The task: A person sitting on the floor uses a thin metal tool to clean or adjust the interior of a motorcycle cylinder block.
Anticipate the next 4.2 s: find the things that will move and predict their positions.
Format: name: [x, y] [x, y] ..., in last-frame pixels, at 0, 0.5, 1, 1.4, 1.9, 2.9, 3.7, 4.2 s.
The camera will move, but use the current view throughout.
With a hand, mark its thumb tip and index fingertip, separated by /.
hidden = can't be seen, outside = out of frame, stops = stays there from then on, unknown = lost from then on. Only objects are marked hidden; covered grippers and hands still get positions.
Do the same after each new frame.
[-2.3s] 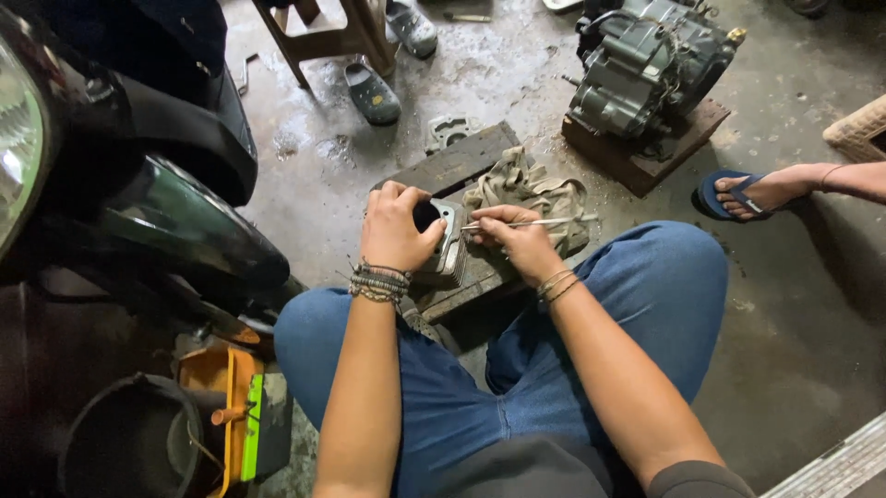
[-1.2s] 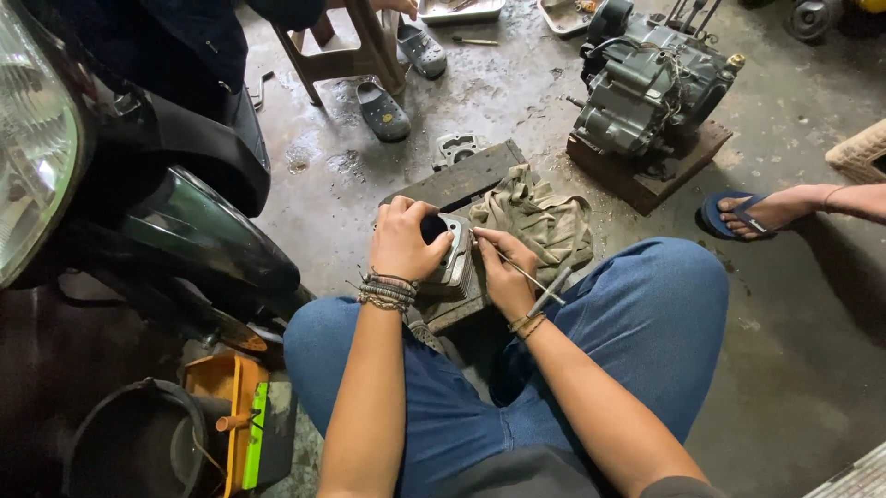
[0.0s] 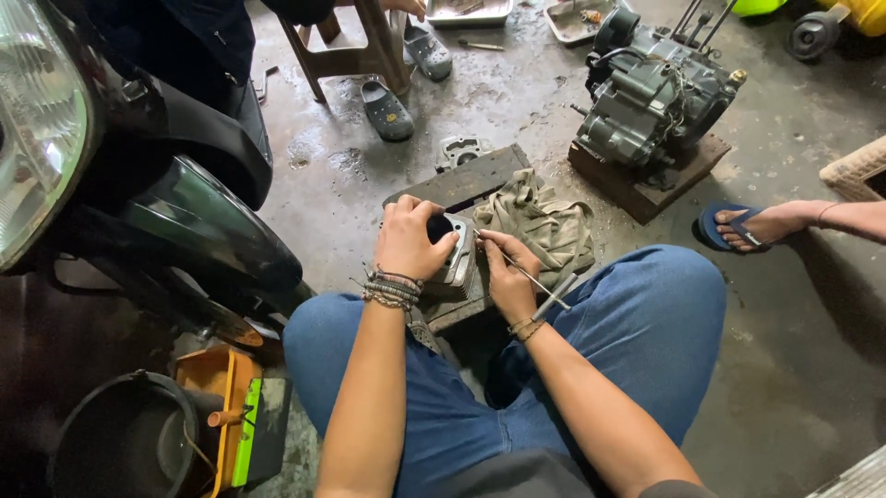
thin metal T-handle tool: [523, 271] [525, 269] [518, 278] [513, 283] [509, 285] [509, 291] [505, 289] [504, 278]
right hand: [487, 239]/[480, 230] [491, 239]/[482, 230] [486, 244]/[477, 238] [483, 249]/[474, 240] [481, 250]/[471, 242] [479, 258]/[468, 253] [478, 255]/[465, 248] [477, 245]/[467, 241]

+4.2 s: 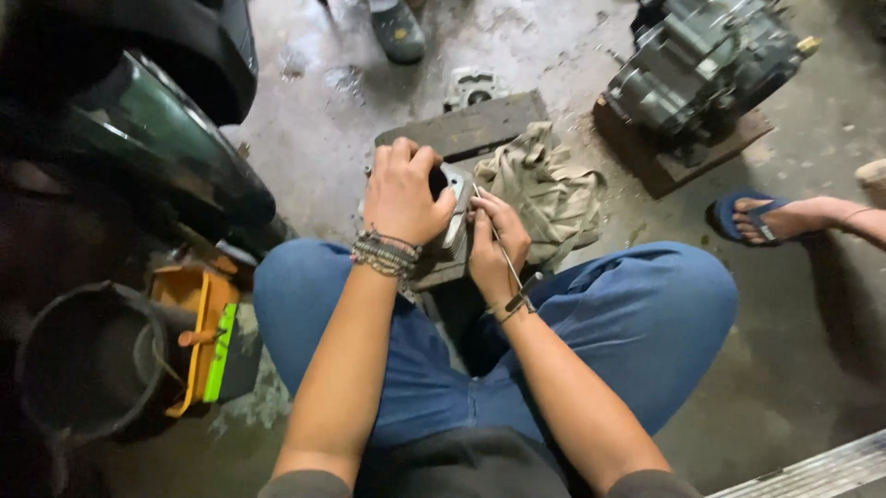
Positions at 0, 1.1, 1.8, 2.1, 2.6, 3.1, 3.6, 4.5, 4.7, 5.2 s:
thin metal T-handle tool: [504, 252] [532, 230] [540, 223] [544, 221] [534, 219] [542, 213] [548, 222] [543, 223] stops
right hand: [479, 209]/[468, 203] [486, 208]/[473, 203] [485, 202]/[479, 192] [485, 199]/[479, 189] [486, 193]/[477, 185] [486, 202]/[478, 200] [496, 204]/[485, 206] [500, 204]/[486, 199] stops

